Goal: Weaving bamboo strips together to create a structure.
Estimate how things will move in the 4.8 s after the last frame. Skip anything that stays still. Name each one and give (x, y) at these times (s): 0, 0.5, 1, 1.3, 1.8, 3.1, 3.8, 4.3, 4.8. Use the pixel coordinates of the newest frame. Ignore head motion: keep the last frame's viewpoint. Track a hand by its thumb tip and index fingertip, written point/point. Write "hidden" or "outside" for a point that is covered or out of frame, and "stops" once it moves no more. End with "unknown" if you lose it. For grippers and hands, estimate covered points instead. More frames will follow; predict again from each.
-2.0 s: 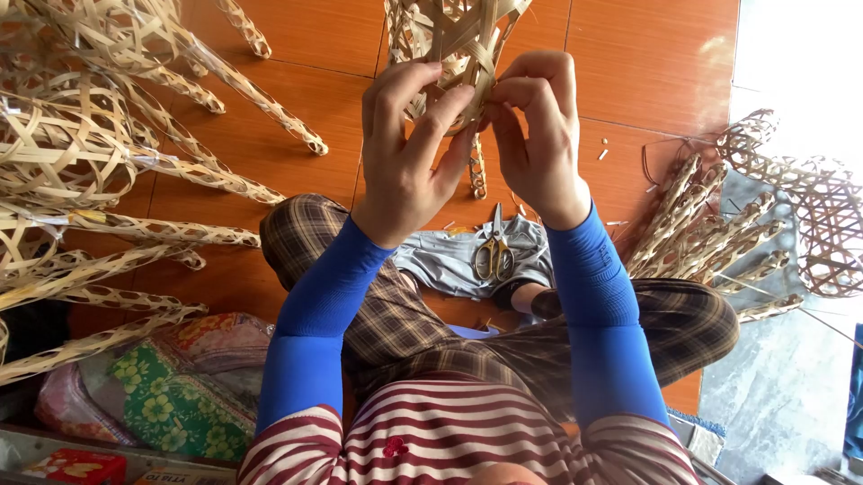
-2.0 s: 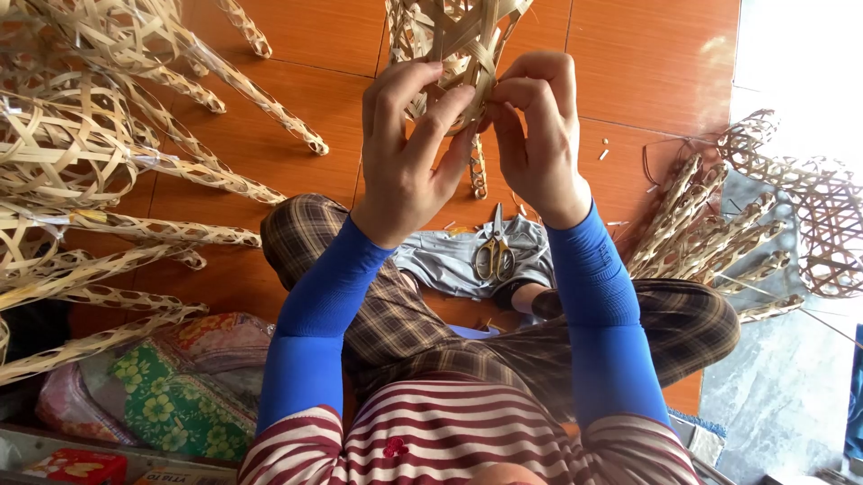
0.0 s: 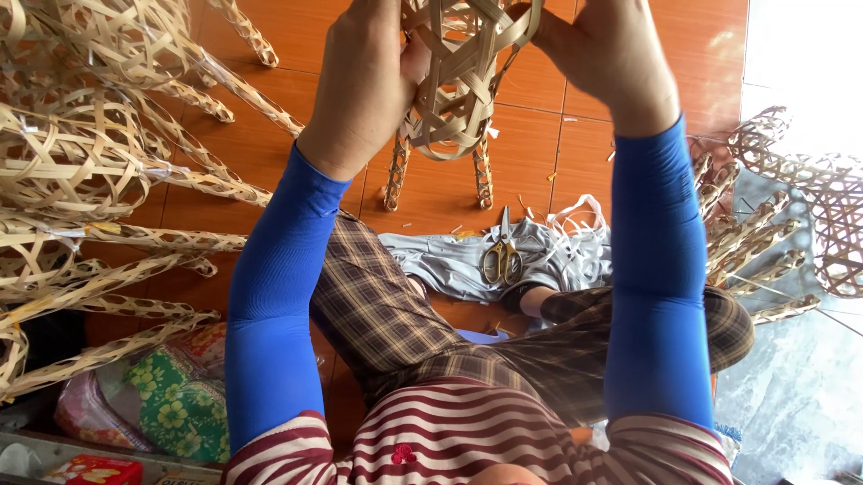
woven bamboo animal frame: (456, 67) (460, 75) (479, 81) (488, 80) (498, 98) (503, 127) (500, 133) (495, 127) (497, 126)
left hand: (428, 25)/outside (414, 26)/(415, 21) (388, 44)/outside (426, 149)/(403, 70) (418, 115)/(407, 56) (429, 131)/(424, 113) (424, 139)/(421, 124) (428, 137)/(419, 123) (425, 134)/(418, 116)

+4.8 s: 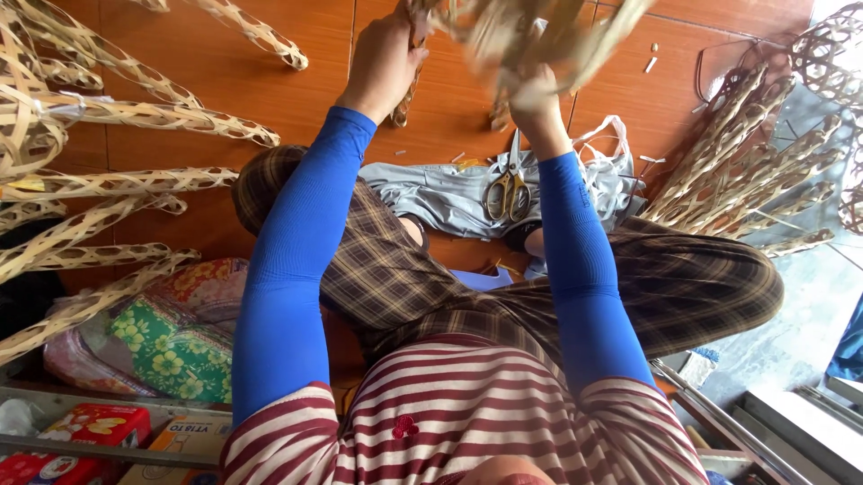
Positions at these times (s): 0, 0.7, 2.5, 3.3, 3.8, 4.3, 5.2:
woven bamboo animal frame: (519, 34) outside hidden hidden hidden hidden hidden
woven bamboo animal frame: (836, 81) (836, 81) hidden outside (707, 121) (529, 77) (583, 64)
left hand: (426, 48)/(418, 23) outside (404, 134)/(400, 108) (398, 113)/(393, 85) (528, 157)/(574, 65) (520, 106)/(523, 59) (464, 65)/(503, 58)
right hand: (514, 84)/(510, 77) (503, 141)/(519, 98) unknown

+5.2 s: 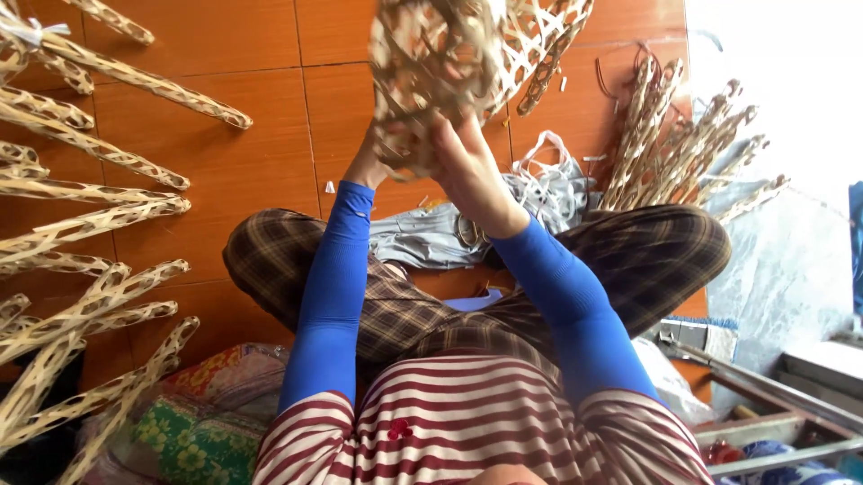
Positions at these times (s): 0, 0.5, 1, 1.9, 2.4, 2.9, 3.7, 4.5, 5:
woven bamboo animal frame: (452, 67) (330, 53) (355, 34) (374, 62) (390, 111) (396, 136) (400, 121) (283, 71) (237, 86)
left hand: (378, 103)/(412, 91) (393, 105)/(321, 62) (362, 106)/(279, 50) (335, 120)/(302, 76) (385, 156)/(373, 137) (367, 203)/(375, 183) (366, 186)/(366, 172) (337, 133)/(273, 106) (315, 129)/(246, 117)
right hand: (439, 122)/(432, 78) (423, 187)/(406, 160) (563, 111)/(594, 89) (523, 117)/(564, 90) (524, 147)/(527, 146) (510, 114)/(534, 106) (541, 117)/(555, 103) (622, 106)/(649, 96) (634, 75)/(658, 52)

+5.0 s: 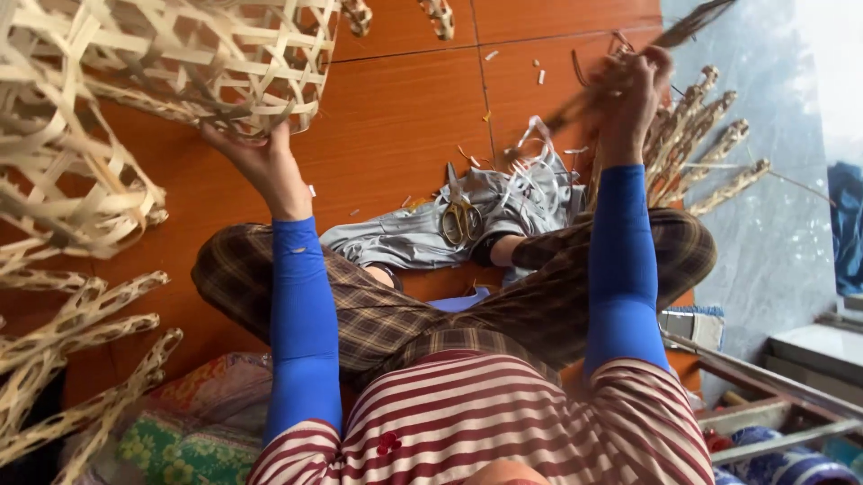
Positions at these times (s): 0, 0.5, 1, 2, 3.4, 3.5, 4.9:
woven bamboo animal frame: (189, 67) (171, 107) (213, 102) (293, 86) (297, 85) (296, 86) (275, 128)
narrow woven bamboo leg: (614, 84) (474, 137) (494, 135) (508, 142) (433, 161) (430, 165) (413, 159)
left hand: (281, 116)/(201, 103) (274, 118)/(193, 116) (287, 119)/(203, 124) (326, 124)/(274, 106) (320, 119)/(268, 92) (318, 118)/(270, 92) (340, 123)/(282, 107)
right hand: (619, 60)/(643, 36) (458, 153)/(444, 118) (465, 141)/(448, 106) (475, 137)/(445, 111) (420, 149)/(401, 124) (414, 149)/(394, 125) (395, 111)/(374, 120)

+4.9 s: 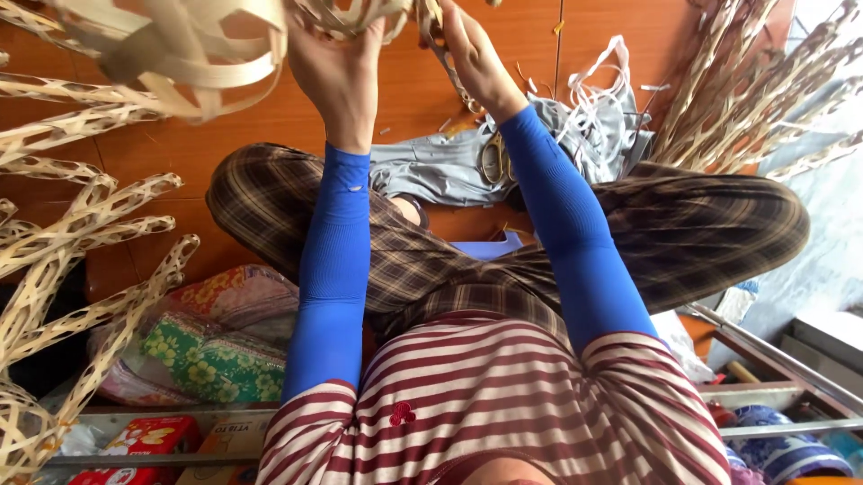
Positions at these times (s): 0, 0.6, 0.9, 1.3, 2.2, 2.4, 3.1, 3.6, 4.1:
woven bamboo animal frame: (297, 20) outside outside outside (347, 14) (347, 7) (487, 37) (465, 46) (460, 45)
narrow woven bamboo leg: (461, 81) (467, 77) (518, 63) (484, 60) (466, 82) (476, 98) (477, 136) (486, 146) (464, 173)
white tying strip: hidden hidden hidden hidden hidden hidden hidden (601, 132) (536, 71)
left hand: (377, 22)/outside (366, 2)/outside (368, 18)/(348, 16) (373, 26)/(348, 0) (405, 10)/outside outside (423, 43)/(399, 50) (436, 56)/(413, 56) (413, 32)/(383, 30)
right hand: (449, 13)/(420, 21) (426, 27)/(424, 10) (439, 25)/outside (438, 23)/outside (441, 30)/outside (437, 84)/(441, 46) (449, 132)/(461, 113) (569, 135)/(589, 120) (537, 103)/(542, 114)

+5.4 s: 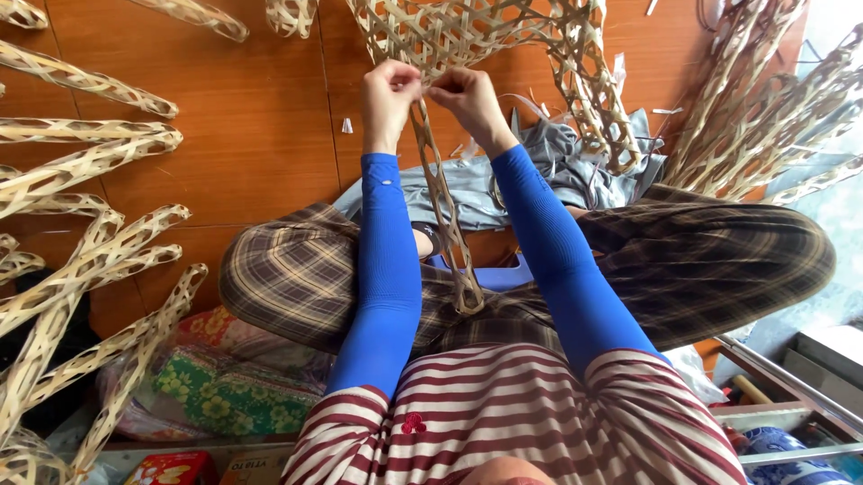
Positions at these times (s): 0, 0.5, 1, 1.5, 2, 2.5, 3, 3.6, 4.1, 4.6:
woven bamboo animal frame: (472, 30) (449, 6) (448, 4) (455, 19) stops
narrow woven bamboo leg: (442, 195) (431, 181) (452, 165) (466, 186) stops
white tying strip: (425, 90) (424, 86) (424, 90) (424, 94) (439, 75) (439, 87) (440, 93) (437, 99) (435, 88) (427, 101)
left hand: (415, 80)/(416, 74) (397, 98)/(400, 86) (421, 88)/(414, 71) (407, 90)/(413, 101) (448, 86)/(437, 85) (438, 83)/(438, 82) (423, 79)/(423, 76) (425, 87)/(425, 89) (419, 70)/(418, 99) (406, 67)/(417, 97)
right hand: (428, 88)/(429, 86) (432, 78)/(439, 80) (434, 85)/(435, 68) (445, 91)/(442, 82) (451, 78)/(459, 97) (438, 75)/(441, 72) (433, 87)/(436, 72) (450, 75)/(455, 64) (444, 71)/(441, 69) (433, 78)/(429, 80)

